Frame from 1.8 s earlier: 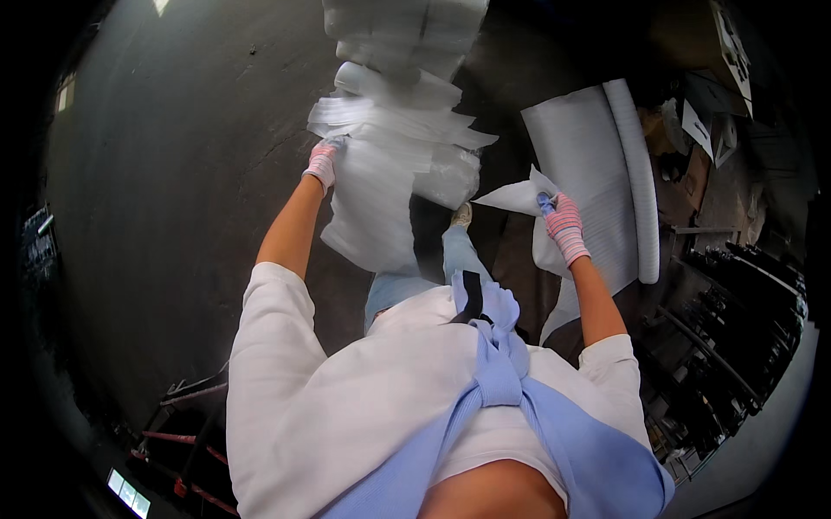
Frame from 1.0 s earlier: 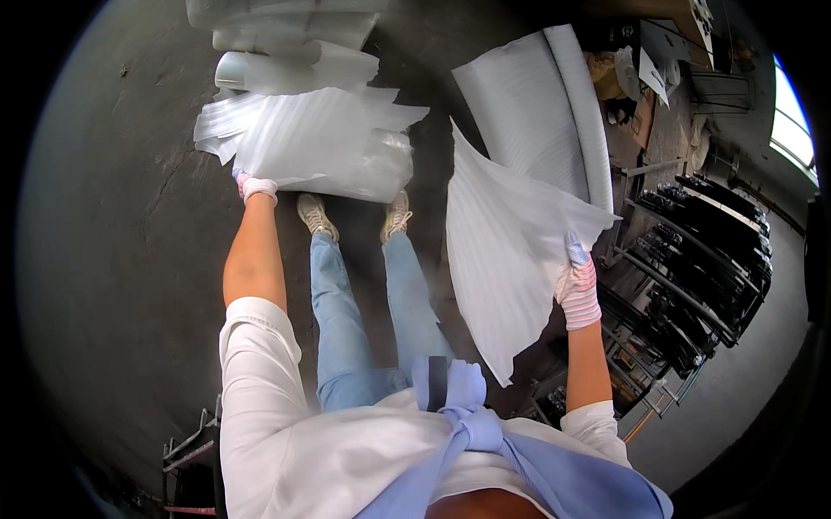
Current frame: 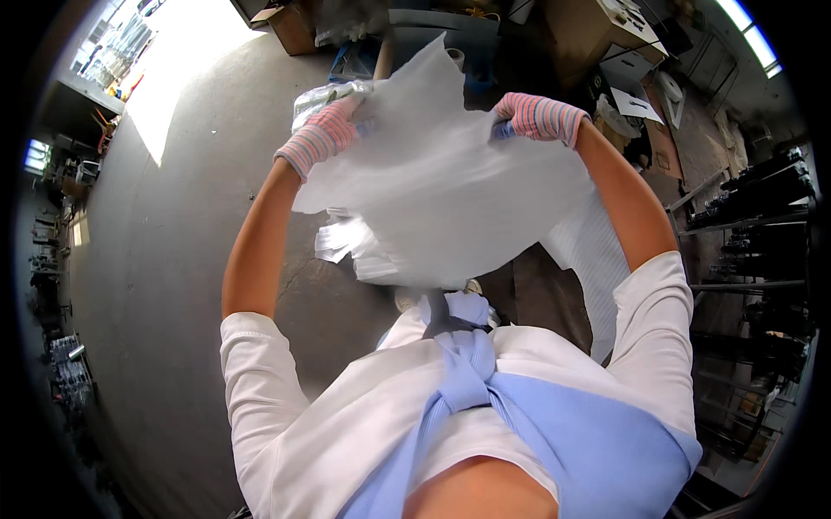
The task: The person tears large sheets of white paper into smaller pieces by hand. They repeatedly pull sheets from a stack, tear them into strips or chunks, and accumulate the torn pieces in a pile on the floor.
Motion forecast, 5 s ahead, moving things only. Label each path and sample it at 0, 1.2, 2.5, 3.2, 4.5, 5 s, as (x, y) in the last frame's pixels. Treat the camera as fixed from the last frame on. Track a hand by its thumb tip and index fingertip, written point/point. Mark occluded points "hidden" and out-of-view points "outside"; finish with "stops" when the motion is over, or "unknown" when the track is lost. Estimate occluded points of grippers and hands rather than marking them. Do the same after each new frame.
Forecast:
large white foam sheet: (435, 182) (347, 241) (390, 216) (334, 228) (599, 213) (663, 240)
long white foam strip: hidden hidden hidden hidden (401, 211) (436, 192)
left hand: (370, 117)/(369, 85) (189, 220)/(189, 215) (335, 150)/(333, 135) (303, 156)/(318, 139) (295, 180)/(298, 176) (322, 171)/(322, 171)
right hand: (507, 137)/(495, 137) (521, 202)/(506, 203) (341, 153)/(333, 89) (345, 148)/(344, 136) (712, 262)/(708, 250) (707, 177)/(701, 165)

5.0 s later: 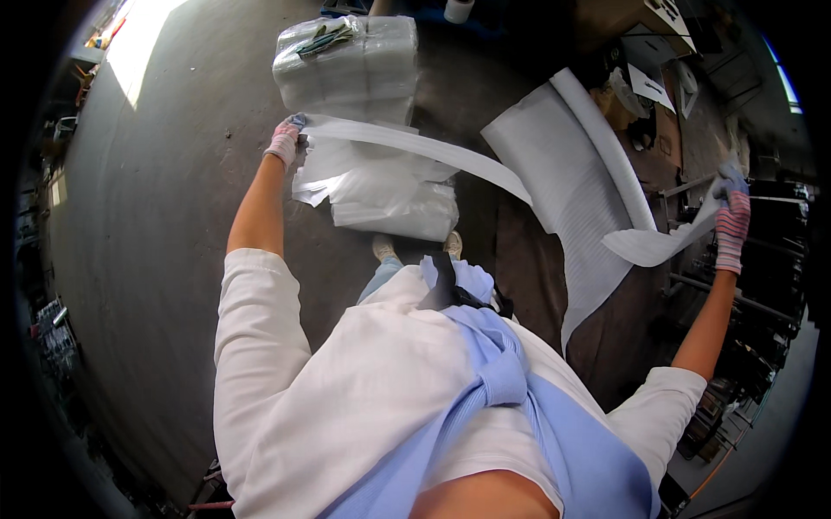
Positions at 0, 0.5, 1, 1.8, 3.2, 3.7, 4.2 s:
large white foam sheet: (665, 240) (505, 252) (406, 153) (339, 154) (324, 163) (311, 164) (314, 174)
long white foam strip: (422, 147) (387, 155) (355, 168) hidden hidden hidden hidden
left hand: (293, 122)/(294, 122) (340, 180)/(341, 180) (324, 188)/(314, 184) (308, 117)/(318, 107) (279, 103)/(295, 82) (290, 99)/(301, 90) (307, 107)/(316, 103)
right hand: (722, 193)/(718, 180) (466, 183)/(462, 180) (428, 175)/(423, 172) (345, 98)/(344, 84) (334, 81)/(329, 71) (313, 99)/(314, 92) (328, 113)/(330, 108)

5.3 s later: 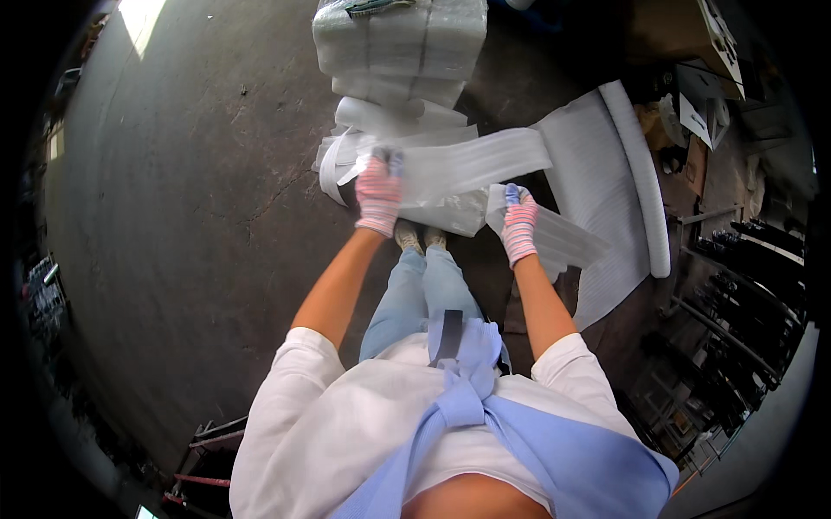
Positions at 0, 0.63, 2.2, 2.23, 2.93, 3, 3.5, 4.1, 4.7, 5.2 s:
large white foam sheet: (552, 236) (458, 169) hidden hidden hidden hidden hidden hidden hidden hidden
short white foam strip: (467, 162) (409, 171) hidden hidden hidden hidden hidden hidden hidden hidden
bunch of torn white foam pieces: hidden hidden (442, 164) (442, 165) (474, 201) (476, 197) (419, 187) (403, 190) (462, 216) (373, 160)
curled white foam strips: hidden hidden hidden hidden hidden hidden hidden hidden (346, 153) (248, 262)
left hand: (396, 156)/(387, 159) (399, 190)/(396, 176) (426, 159)/(413, 143) (423, 156)/(409, 139) (398, 153)/(384, 136) (381, 154)/(364, 137) (381, 179)/(384, 175) (417, 185)/(423, 185) (376, 159)/(375, 150) (243, 282)/(243, 270)
right hand: (515, 188)/(512, 194) (483, 176)/(490, 175) (456, 188)/(448, 202) (453, 188)/(445, 202) (471, 220)/(471, 219) (475, 222)/(477, 219) (455, 202)/(449, 197) (448, 203)/(440, 201) (484, 264)/(489, 251) (377, 193)/(388, 179)

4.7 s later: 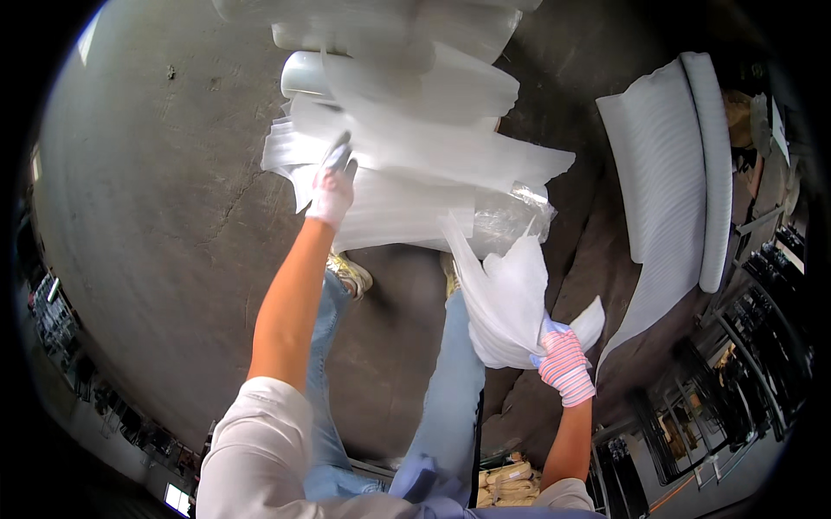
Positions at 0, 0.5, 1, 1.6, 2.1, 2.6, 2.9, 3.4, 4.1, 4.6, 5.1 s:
bunch of torn white foam pieces: (509, 301) (244, 397) (61, 381) (82, 427) (71, 366) (65, 349) (64, 364) (71, 370) (74, 376) (73, 380) (65, 371)
curled white foam strips: (292, 156) (169, 405) (118, 482) hidden hidden hidden hidden hidden hidden hidden hidden
left hand: (347, 160)/(346, 141) (175, 432)/(169, 411) (132, 507)/(120, 487) (81, 442)/(76, 435) unknown
right hand: (532, 359)/(542, 335) (305, 405)/(327, 382) (95, 417)/(87, 404) (74, 411)/(78, 403) (49, 369)/(50, 356) (45, 350)/(47, 339) (53, 370)/(54, 363) (59, 370)/(59, 364) (71, 373)/(72, 373) (75, 381)/(75, 379) (68, 377)/(70, 375)

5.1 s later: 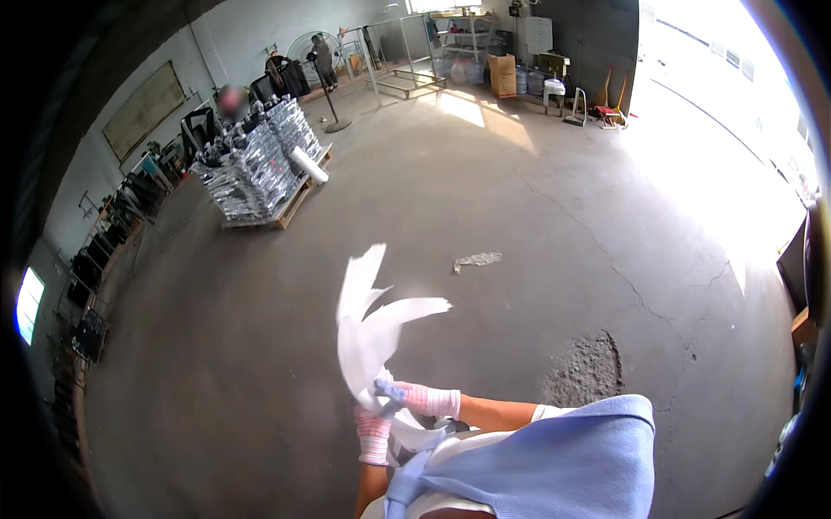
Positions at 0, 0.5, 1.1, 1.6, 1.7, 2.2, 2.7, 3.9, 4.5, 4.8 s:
bunch of torn white foam pieces: (373, 344) (325, 266) (329, 177) (280, 207) (262, 233) (192, 249) (179, 235) (157, 213) (154, 228) (159, 202)
left hand: (385, 394)/(375, 382) (321, 301)/(318, 295) (330, 204)/(330, 205) (263, 224)/(260, 226) (246, 247)/(243, 250) (194, 248)/(193, 255) (169, 241)/(166, 245) (152, 218)/(150, 221) (152, 229)/(150, 232) (159, 205)/(158, 208)
right hand: (386, 393)/(369, 387) (365, 274)/(373, 254) (343, 196)/(343, 191) (301, 173)/(299, 174) (288, 177)/(286, 180) (241, 187)/(240, 190) (224, 193)/(223, 194) (189, 187)/(189, 189) (171, 189)/(170, 191) (172, 180)/(174, 182)

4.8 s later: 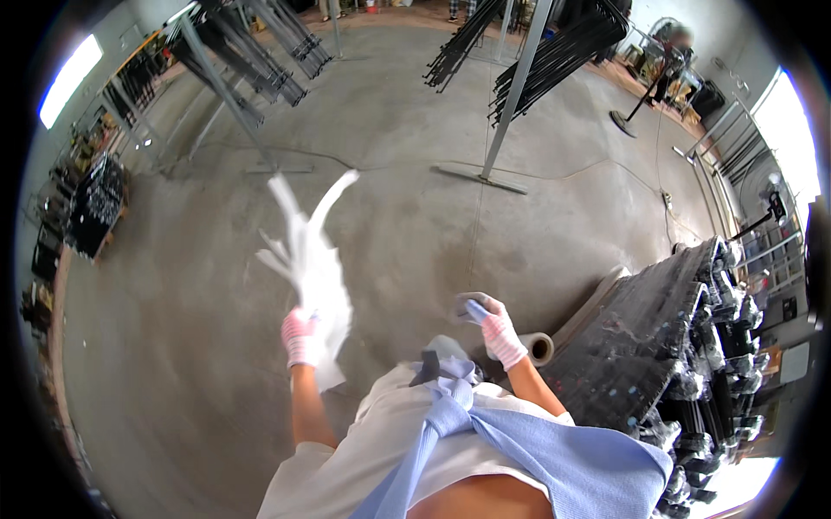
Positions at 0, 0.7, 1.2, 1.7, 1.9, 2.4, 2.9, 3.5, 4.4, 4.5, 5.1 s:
bunch of torn white foam pieces: (316, 279) (310, 165) (336, 66) (360, 43) (350, 34) (356, 18) (416, 9) (403, 1) outside outside outside
left hand: (318, 318)/(306, 317) (297, 178)/(289, 182) (327, 72)/(321, 74) (345, 41)/(340, 41) (338, 35)/(333, 35) (351, 19)/(349, 20) (401, 6)/(405, 6) outside outside outside outside
right hand: (471, 306)/(463, 301) (440, 86)/(438, 87) (404, 54)/(402, 56) (422, 37)/(421, 38) (403, 14)/(402, 15) (408, 8)/(407, 11) (430, 8)/(430, 12) outside/(418, 2) outside outside outside

